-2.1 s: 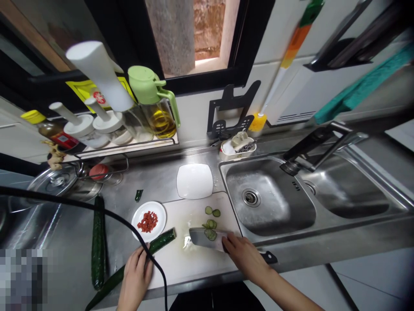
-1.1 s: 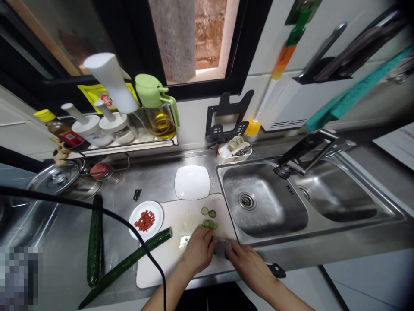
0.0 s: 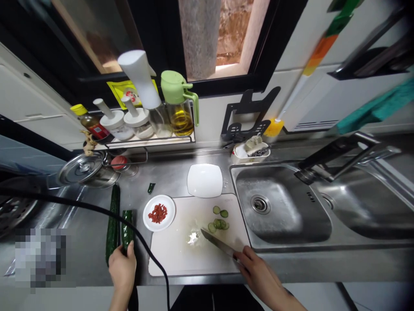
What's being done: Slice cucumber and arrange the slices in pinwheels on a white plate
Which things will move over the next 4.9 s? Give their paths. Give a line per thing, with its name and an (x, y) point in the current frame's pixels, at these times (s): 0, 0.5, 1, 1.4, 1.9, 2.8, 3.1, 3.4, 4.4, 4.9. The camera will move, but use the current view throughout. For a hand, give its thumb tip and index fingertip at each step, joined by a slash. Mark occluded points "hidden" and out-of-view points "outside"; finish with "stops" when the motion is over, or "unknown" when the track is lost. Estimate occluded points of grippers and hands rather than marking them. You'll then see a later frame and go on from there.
kitchen knife: (232, 251) (244, 250) (241, 255) (240, 255) (222, 253) (219, 250) (219, 250) (225, 259) (231, 261) (231, 262)
cucumber slice: (212, 227) (212, 227) (212, 228) (212, 229) (200, 229) (199, 229) (199, 229) (199, 229) (179, 230) (179, 230)
left hand: (132, 242)/(124, 245) (172, 233)/(169, 226) (207, 227)/(210, 225) (207, 228)/(209, 227) (193, 227)/(196, 231) (192, 226)/(196, 230) (192, 226)/(196, 229) (192, 227)/(196, 230) (213, 226)/(215, 223) (223, 229)/(225, 231)
right hand: (245, 262)/(233, 258) (250, 257)/(241, 250) (248, 262)/(239, 255) (247, 264)/(237, 256) (234, 268)/(223, 261) (234, 268)/(220, 256) (231, 264)/(220, 253) (240, 277)/(228, 270) (250, 282)/(234, 270) (249, 282)/(233, 267)

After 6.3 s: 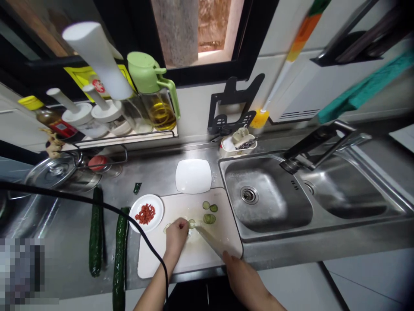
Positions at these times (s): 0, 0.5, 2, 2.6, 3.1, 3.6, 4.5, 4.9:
kitchen knife: (221, 251) (214, 241) (221, 244) (222, 251) (223, 252) (222, 251) (214, 246) (212, 243)
cucumber slice: (191, 224) (191, 223) (168, 228) stops
cucumber slice: hidden hidden hidden hidden (211, 218) (198, 221) (194, 223) (193, 222)
left hand: (186, 224)/(189, 227) (184, 224)/(188, 225) (161, 231)/(162, 230) (206, 215)/(207, 212) (211, 217)/(212, 216) (194, 220)/(197, 222) (186, 221)/(189, 224) (186, 221)/(189, 223)
right hand: (238, 268)/(225, 261) (230, 252)/(219, 249) (243, 257)/(227, 253) (243, 268)/(227, 261) (242, 269)/(227, 263) (243, 269)/(228, 264) (229, 256)/(217, 251) (226, 252)/(215, 247)

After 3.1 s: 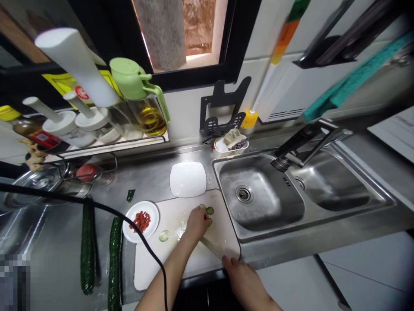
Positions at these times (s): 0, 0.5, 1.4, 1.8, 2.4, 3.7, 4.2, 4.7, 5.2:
kitchen knife: (221, 255) (220, 254) (212, 249) (210, 246) (219, 253) (219, 251) (219, 254) (220, 253) (217, 249)
cucumber slice: (208, 220) (195, 224) (190, 226) (190, 226) (190, 227) (163, 235) stops
cucumber slice: hidden hidden hidden hidden hidden (205, 222) (202, 222) (200, 221) (191, 228)
left hand: (207, 220)/(208, 219) (190, 224)/(193, 226) (183, 226)/(186, 229) (182, 226)/(186, 228) (183, 227)/(186, 231) (186, 223)/(187, 219) (205, 219)/(205, 218) (198, 221)/(200, 222) (185, 227)/(188, 230)
right hand: (240, 271)/(225, 265) (241, 271)/(226, 266) (226, 259)/(215, 254) (223, 255)/(213, 250) (239, 269)/(223, 261) (238, 267)/(224, 261) (238, 267)/(223, 258) (238, 267)/(223, 259) (234, 266)/(221, 260)

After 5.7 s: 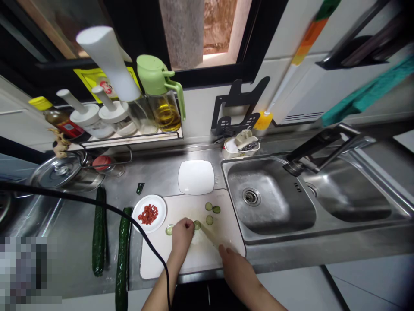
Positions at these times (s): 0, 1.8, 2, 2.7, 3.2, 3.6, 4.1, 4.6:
kitchen knife: (219, 244) hidden (226, 256) (226, 257) (226, 257) (226, 258) (226, 256) (224, 253)
cucumber slice: (197, 225) (170, 229) stops
cucumber slice: (210, 219) (210, 219) (210, 219) hidden hidden hidden (209, 221) (197, 226)
left hand: (190, 223)/(193, 227) (166, 230)/(168, 233) (169, 229)/(168, 227) (209, 218)/(212, 213) (209, 218)/(211, 216) (209, 219)/(211, 218) (205, 220)/(208, 219) (191, 225)/(193, 229)

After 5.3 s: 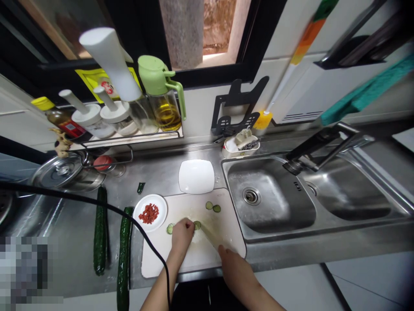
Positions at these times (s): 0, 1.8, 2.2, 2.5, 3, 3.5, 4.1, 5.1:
kitchen knife: (218, 246) (227, 253) (228, 253) (228, 253) (229, 252) (226, 250) (219, 247) (224, 254)
cucumber slice: (197, 225) (171, 228) stops
cucumber slice: (209, 205) (209, 205) (209, 205) (210, 206) (208, 208) (199, 222) stops
left hand: (190, 224)/(193, 228) (164, 231)/(165, 233) (196, 215)/(196, 209) (208, 205)/(210, 202) (205, 208)/(207, 208) (194, 222)/(196, 226) stops
right hand: (232, 258)/(220, 253) (246, 270)/(231, 263) unknown

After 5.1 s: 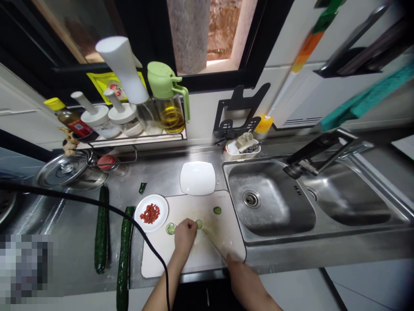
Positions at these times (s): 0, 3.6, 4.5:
cucumber slice: (199, 224) (171, 228) (171, 228)
cucumber slice: (217, 210) (200, 222) (197, 224)

